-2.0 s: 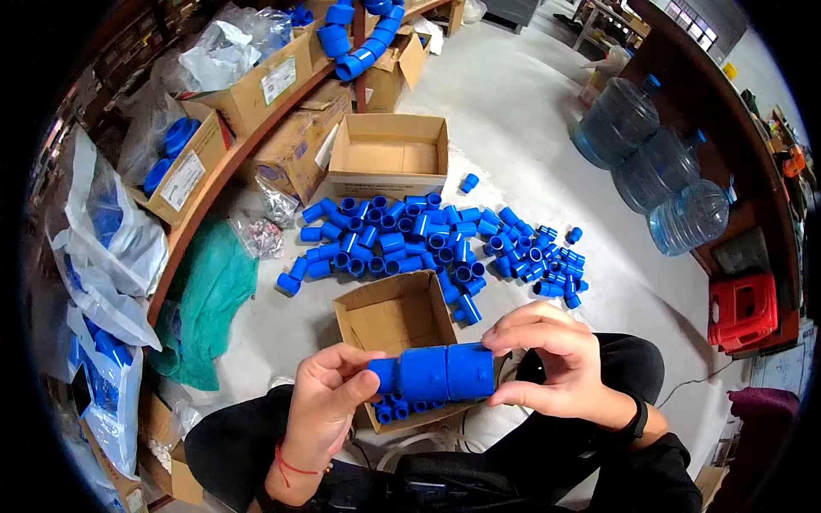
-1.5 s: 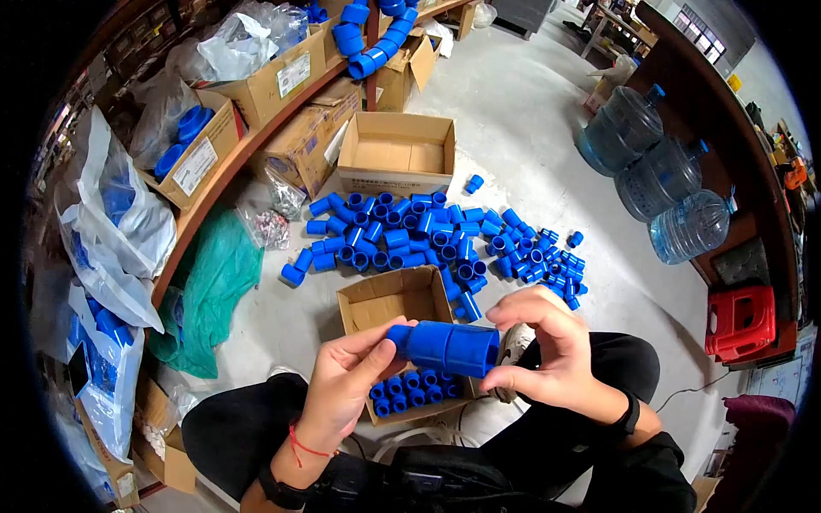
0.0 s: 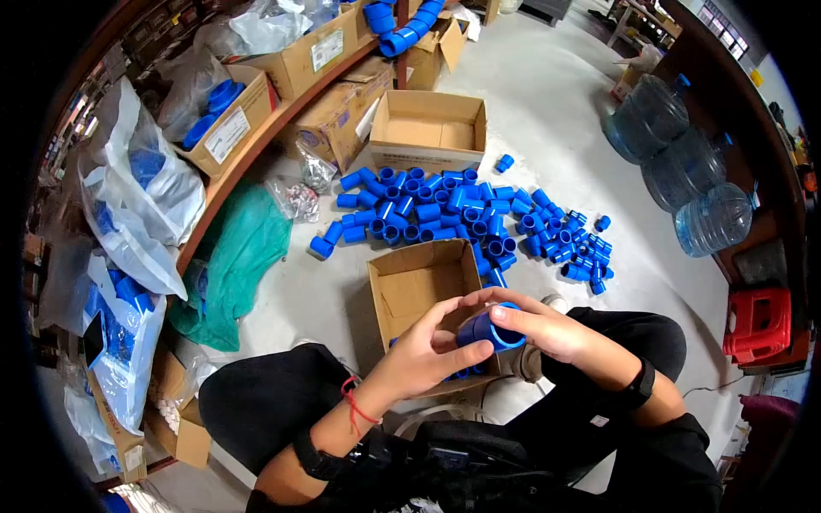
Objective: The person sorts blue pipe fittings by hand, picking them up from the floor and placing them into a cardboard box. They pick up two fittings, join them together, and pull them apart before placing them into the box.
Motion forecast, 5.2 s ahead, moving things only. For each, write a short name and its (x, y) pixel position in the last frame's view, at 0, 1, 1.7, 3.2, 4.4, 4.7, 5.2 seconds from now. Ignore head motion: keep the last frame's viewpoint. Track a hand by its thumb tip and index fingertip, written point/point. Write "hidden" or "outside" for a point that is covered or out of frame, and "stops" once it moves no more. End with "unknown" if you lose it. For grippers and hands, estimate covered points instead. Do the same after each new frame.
blue stepped pipe fitting assembly: (491, 330) (443, 318) (482, 302) (514, 290) (505, 320) (507, 326) (495, 302)
left hand: (486, 345)/(466, 305) (449, 329)/(429, 285) (484, 321)/(459, 269) (469, 324)/(487, 330) (452, 362)/(441, 306) (452, 359)/(443, 303) (443, 309)/(450, 291)
right hand: (492, 308)/(468, 305) (444, 317)/(436, 289) (484, 301)/(473, 269) (500, 333)/(542, 270) (572, 326)/(570, 296) (570, 334)/(571, 306) (550, 310)/(551, 275)

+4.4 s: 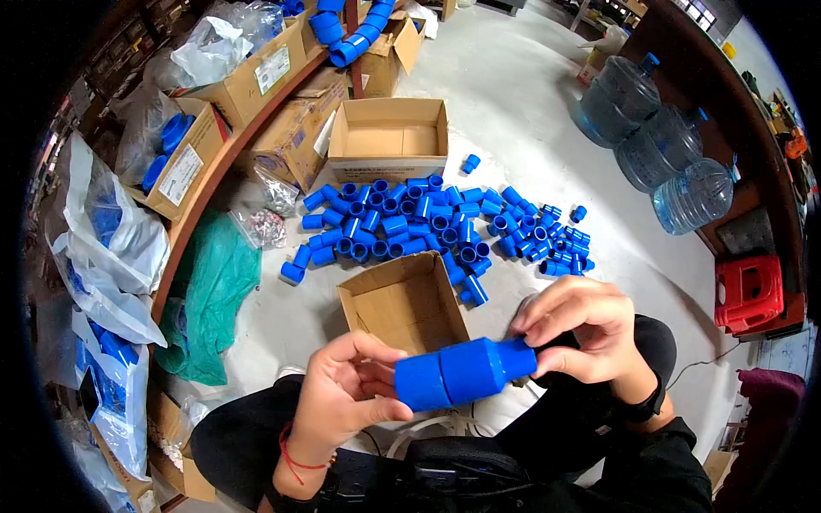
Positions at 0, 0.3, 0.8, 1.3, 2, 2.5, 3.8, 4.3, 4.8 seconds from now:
blue stepped pipe fitting assembly: (462, 372) (465, 378) (454, 347) (464, 394) (463, 409) (460, 400) (432, 355) (436, 350) (436, 344)
left hand: (412, 415)/(395, 358) (412, 413)/(397, 355) (399, 359)/(408, 333) (411, 380)/(424, 352) (416, 382)/(425, 356) (412, 369)/(423, 355) (440, 373)/(437, 348) (431, 358)/(436, 341) (433, 362)/(432, 340)
right hand: (537, 372)/(532, 342) (535, 382)/(534, 354) (514, 352)/(513, 313) (519, 434)/(472, 320) (503, 458)/(448, 328) (499, 452)/(448, 321) (439, 392)/(433, 317) (450, 359)/(442, 308) (450, 357)/(445, 310)

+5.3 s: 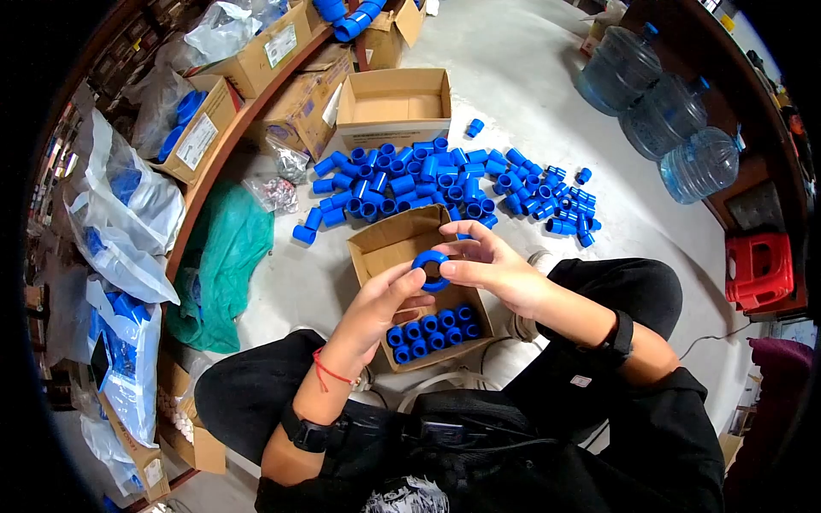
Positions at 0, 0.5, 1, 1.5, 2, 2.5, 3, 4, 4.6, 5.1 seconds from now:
blue stepped pipe fitting assembly: (431, 269) (430, 274) (430, 276) (429, 277) (430, 277) (430, 278) (428, 273) (413, 257) (409, 302) (406, 314)
left hand: (417, 270)/(429, 266) (418, 272)/(430, 278) (419, 275)/(430, 275) (417, 276)/(431, 277) (420, 277)/(433, 276) (418, 276)/(432, 278) (417, 272)/(430, 273) (407, 258)/(416, 258) (412, 312)/(415, 300) (407, 320)/(408, 316)
right hand: (445, 268)/(444, 234) (444, 269)/(444, 241) (445, 272)/(445, 246) (441, 277)/(445, 251) (442, 275)/(456, 259) (440, 273)/(458, 260) (442, 268)/(448, 254) (424, 254)/(427, 246) (417, 307)/(411, 287) (412, 317)/(412, 308)

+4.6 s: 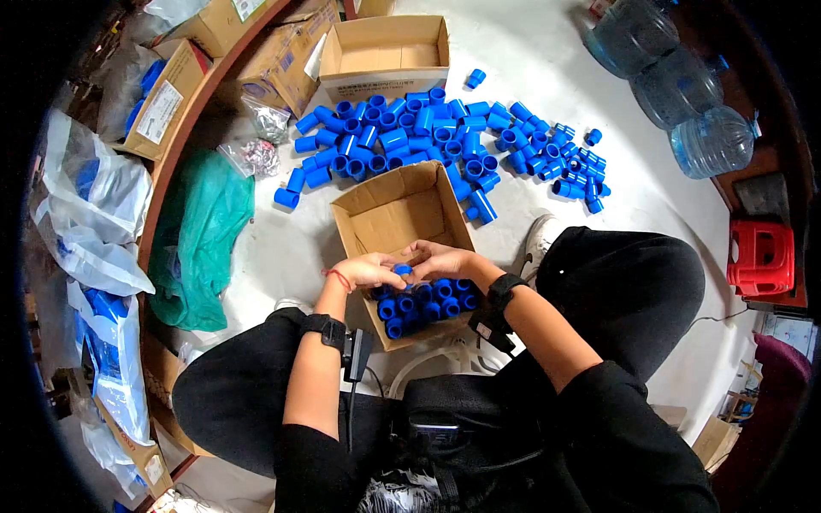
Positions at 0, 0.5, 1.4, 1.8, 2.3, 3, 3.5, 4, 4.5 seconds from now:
blue pipe reducer: (517, 162) (517, 162) (517, 162) (517, 162) (517, 162) (517, 162) (521, 165) (512, 176) (501, 178)
left hand: (405, 286)/(408, 271) (399, 291)/(401, 285) (406, 250)/(399, 257) (393, 264)/(400, 248) (397, 265)/(397, 250) (383, 260)/(384, 244) (373, 251)/(373, 239) (364, 257)/(365, 248) (355, 267)/(356, 259)
right hand: (410, 281)/(403, 255) (405, 288)/(405, 276) (486, 187)/(491, 186) (499, 193)/(499, 173) (492, 186)/(502, 180) (510, 175)/(525, 172) (523, 171)/(527, 168) (522, 177)/(519, 167) (506, 179)/(508, 168)

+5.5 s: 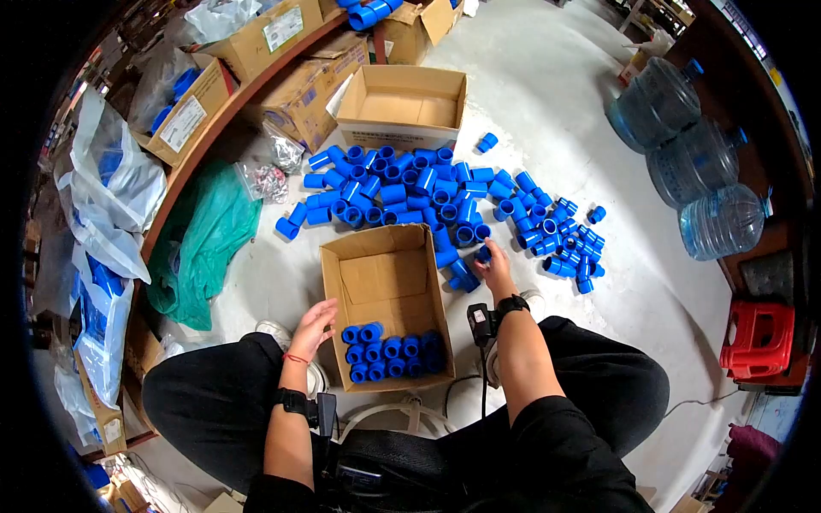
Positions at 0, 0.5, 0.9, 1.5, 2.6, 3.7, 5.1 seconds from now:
blue pipe coupling: (481, 258) (465, 204) (257, 196) (324, 317) (323, 310) (315, 387) (340, 383)
blue pipe reducer: (485, 251) (486, 209) (318, 181) (369, 305) (371, 298) (366, 407) (373, 437)
left hand: (333, 311)/(336, 303) (320, 288)/(322, 280) (208, 255)/(231, 190) (277, 328)/(311, 320) (270, 320)/(307, 298) (269, 426)/(263, 336) (293, 368)/(319, 379)
right hand: (487, 239)/(486, 242) (503, 199)/(481, 195) (367, 99)/(248, 146) (396, 268)/(396, 258) (399, 319)/(409, 274) (411, 441)/(411, 383) (388, 508)/(325, 295)

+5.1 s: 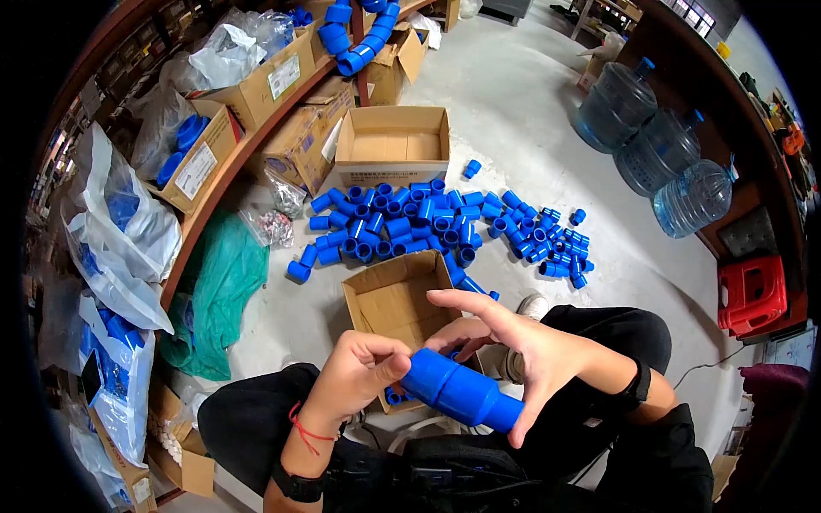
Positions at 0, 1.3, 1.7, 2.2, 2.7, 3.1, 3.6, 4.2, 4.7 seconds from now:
blue pipe coupling: (428, 376) (428, 334) (422, 323) (412, 334) (416, 366) (416, 360) (409, 359) (408, 348) (410, 341)
blue pipe reducer: (480, 400) (455, 358) (435, 328) (413, 329) (418, 360) (416, 355) (410, 353) (408, 343) (410, 337)
left hand: (409, 360)/(414, 375) (393, 312)/(414, 337) (432, 343)/(427, 324) (411, 332)/(410, 327) (412, 362)/(413, 365) (409, 359)/(411, 360) (405, 356)/(407, 355) (404, 345)/(407, 346) (409, 338)/(411, 341)
right hand: (513, 447)/(438, 291) (459, 394)/(438, 297) (435, 343)/(433, 294) (425, 332)/(414, 317) (425, 359)/(415, 359) (423, 355)/(416, 355) (415, 357)/(414, 352) (412, 346)/(414, 345) (415, 336)/(411, 334)

